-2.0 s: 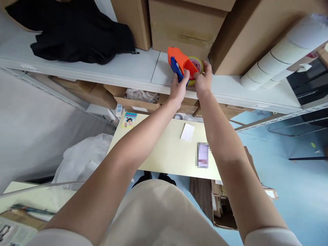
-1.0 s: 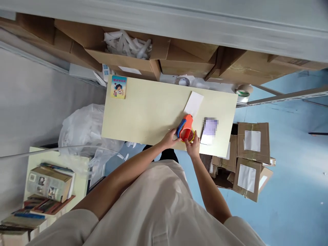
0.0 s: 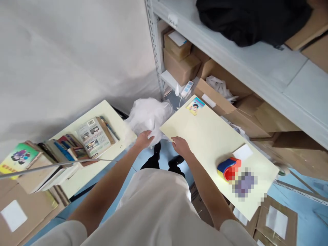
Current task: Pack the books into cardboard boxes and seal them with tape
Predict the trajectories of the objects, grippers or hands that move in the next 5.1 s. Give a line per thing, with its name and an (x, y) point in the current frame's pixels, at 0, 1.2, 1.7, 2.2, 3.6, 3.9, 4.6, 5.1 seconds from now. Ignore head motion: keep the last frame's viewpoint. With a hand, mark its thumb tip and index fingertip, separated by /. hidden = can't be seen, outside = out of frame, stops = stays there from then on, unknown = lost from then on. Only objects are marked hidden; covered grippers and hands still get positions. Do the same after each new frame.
white foam wrapping sheet: hidden (138, 119) (130, 109) (112, 105) (188, 135) (189, 135) stops
small blue and yellow children's book: (195, 106) (195, 106) (195, 106) (195, 106) (195, 106) (195, 106) (195, 106) (200, 112)
left hand: (153, 137)/(153, 133) (144, 125)/(146, 120) (134, 127)/(131, 107) (118, 101)/(122, 97) (183, 141)/(188, 134) (182, 140)/(187, 133) (191, 109)/(188, 106) (193, 113)/(196, 111)
right hand: (174, 142)/(170, 139) (140, 113)/(144, 117) (135, 88)/(142, 96) (130, 72)/(139, 82) (211, 148)/(211, 148) (201, 153)/(207, 146) (195, 117)/(199, 116) (202, 117)/(204, 116)

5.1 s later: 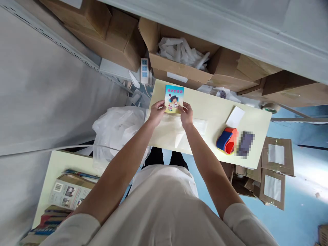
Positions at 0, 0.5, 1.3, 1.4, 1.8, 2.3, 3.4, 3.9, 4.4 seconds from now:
white foam wrapping sheet: (175, 134) (175, 134) (173, 131) (174, 131) (188, 131) (187, 129) (198, 131) (196, 129) (207, 133)
small blue and yellow children's book: (174, 100) (196, 134) (192, 133) (193, 133) (206, 137) (195, 131) (207, 134) (199, 132) (208, 133)
left hand: (166, 107)/(168, 101) (185, 139)/(188, 132) (185, 143)/(188, 135) (185, 143)/(188, 135) (205, 145)/(203, 137) (186, 129)/(187, 134) (203, 136)/(203, 139) (192, 134)/(192, 134) unknown
right hand: (179, 105)/(181, 101) (200, 139)/(200, 137) (194, 138)/(198, 135) (196, 138)/(198, 136) (209, 142)/(211, 142) (198, 138)/(190, 133) (205, 141)/(206, 138) (199, 140)/(202, 135) (209, 142)/(208, 138)

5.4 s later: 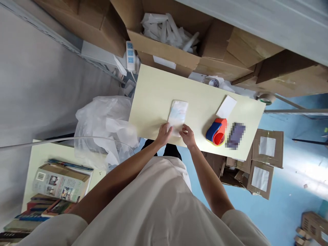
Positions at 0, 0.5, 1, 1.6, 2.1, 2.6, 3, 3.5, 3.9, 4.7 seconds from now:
white foam wrapping sheet: (177, 116) (152, 80) (152, 77) stops
small blue and yellow children's book: (177, 114) (152, 79) (151, 77) hidden hidden hidden hidden hidden hidden hidden
left hand: (171, 127)/(169, 123) (144, 89)/(147, 90) (143, 86)/(145, 85) (144, 141)/(143, 133) (107, 225)/(113, 198) outside outside outside outside outside
right hand: (179, 131)/(181, 124) (157, 98)/(158, 91) (157, 96)/(159, 89) (184, 142)/(183, 136) (148, 170)/(146, 160) outside outside outside outside outside

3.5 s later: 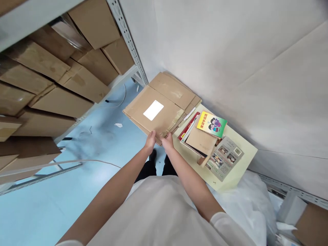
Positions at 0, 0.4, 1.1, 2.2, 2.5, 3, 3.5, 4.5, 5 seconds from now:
brown cardboard box with white label: (158, 108) (157, 107) (115, 98) outside outside outside outside outside outside
left hand: (155, 129)/(158, 130) (149, 130)/(151, 132) (98, 124)/(94, 121) outside outside outside outside outside outside
right hand: (159, 136)/(163, 130) (160, 130)/(162, 129) (151, 158)/(157, 149) unknown

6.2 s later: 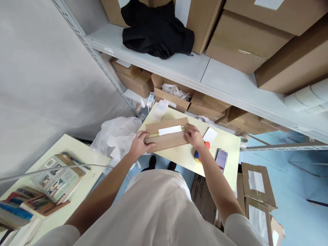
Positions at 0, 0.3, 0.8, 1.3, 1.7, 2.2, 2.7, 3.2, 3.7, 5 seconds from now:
orange and blue tape dispenser: (201, 152) (201, 152) (204, 150) (198, 141) (191, 131) (185, 130) (189, 132) (184, 133) (184, 134) (213, 134)
brown cardboard box with white label: (167, 135) (172, 134) (171, 132) (171, 133) (169, 137) (171, 137) (170, 137) (170, 137) (170, 138) (178, 133)
left hand: (154, 144)/(151, 136) (162, 143)/(161, 132) (174, 140)/(175, 130) (175, 141)/(175, 130) (175, 143)/(177, 134) (172, 124)/(171, 129) (151, 133)/(149, 136) (146, 139)/(148, 141) (148, 135)/(137, 126) (194, 151)/(192, 127)
right hand: (186, 133)/(184, 128) (188, 135)/(186, 129) (200, 151)/(202, 151) unknown

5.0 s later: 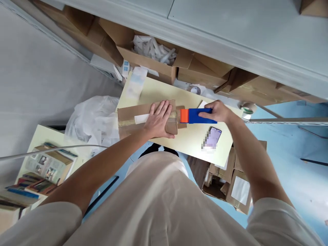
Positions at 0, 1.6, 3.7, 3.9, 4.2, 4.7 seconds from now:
orange and blue tape dispenser: (198, 116) (182, 152) stops
brown cardboard box with white label: (149, 120) (146, 125) (148, 125) (150, 127) (152, 128) (160, 118)
translucent white foam strip: hidden hidden (106, 128) (113, 121) (105, 119) outside
left hand: (174, 137)/(172, 107) (137, 130)/(120, 111) (111, 123)/(125, 103) (119, 118)/(122, 91) (112, 119)/(116, 109) (99, 116)/(94, 90)
right hand: (199, 116)/(209, 117) (180, 135)/(190, 127) (178, 146)/(192, 130) (182, 141)/(199, 123) (193, 136)/(202, 124) (192, 130)/(205, 119)

